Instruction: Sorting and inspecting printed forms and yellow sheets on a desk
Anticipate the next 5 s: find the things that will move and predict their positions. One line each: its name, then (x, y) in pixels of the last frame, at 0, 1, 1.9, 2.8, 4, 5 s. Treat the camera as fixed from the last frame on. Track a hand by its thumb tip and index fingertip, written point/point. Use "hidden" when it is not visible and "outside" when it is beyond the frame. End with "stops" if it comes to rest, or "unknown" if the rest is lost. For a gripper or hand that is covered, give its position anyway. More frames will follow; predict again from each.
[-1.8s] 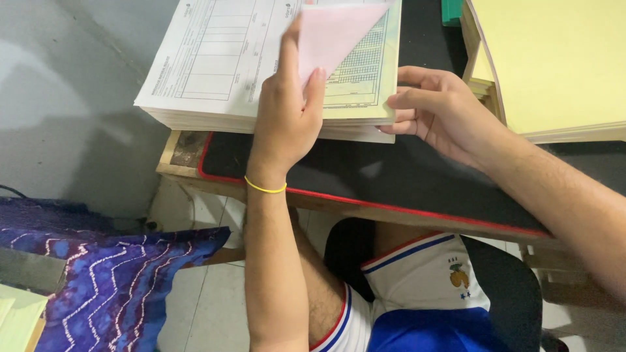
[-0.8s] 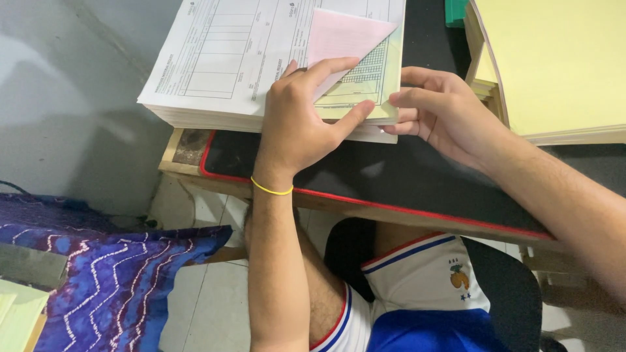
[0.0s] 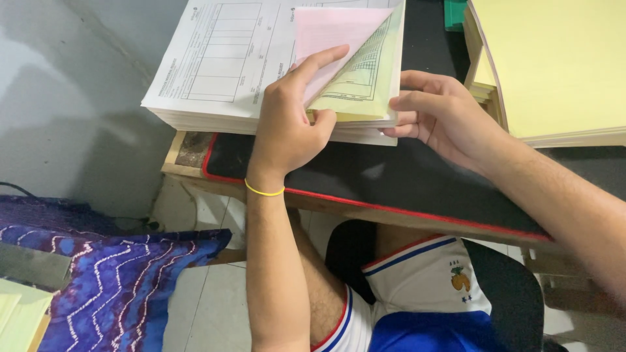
top white, pink and yellow form sheets: (337, 34) (342, 48) (355, 57) stops
left hand: (320, 109)/(346, 53) (327, 72)/(306, 15) (341, 79)/(316, 111) stops

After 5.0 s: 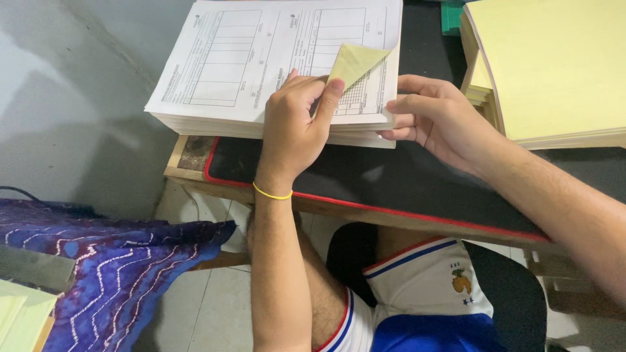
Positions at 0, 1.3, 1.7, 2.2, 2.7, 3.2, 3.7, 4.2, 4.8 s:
left hand: (339, 84)/(314, 118) (339, 84)/(317, 118) (340, 84)/(315, 117) (340, 84)/(315, 117) (340, 84)/(315, 118) (340, 85)/(316, 117) (341, 84)/(316, 117) (341, 84)/(317, 117) (329, 78)/(317, 57)

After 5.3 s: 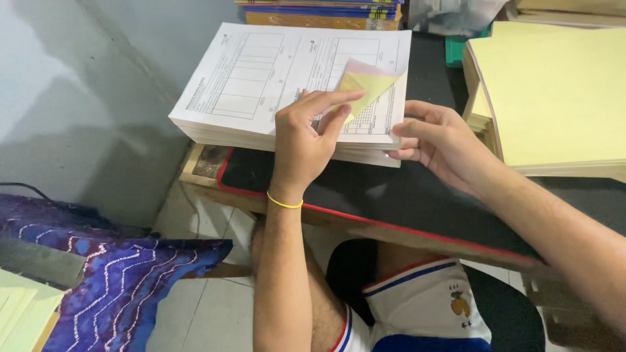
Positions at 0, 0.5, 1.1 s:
left hand: (353, 107)/(365, 96) (347, 108)/(361, 92) (366, 127)/(364, 85)

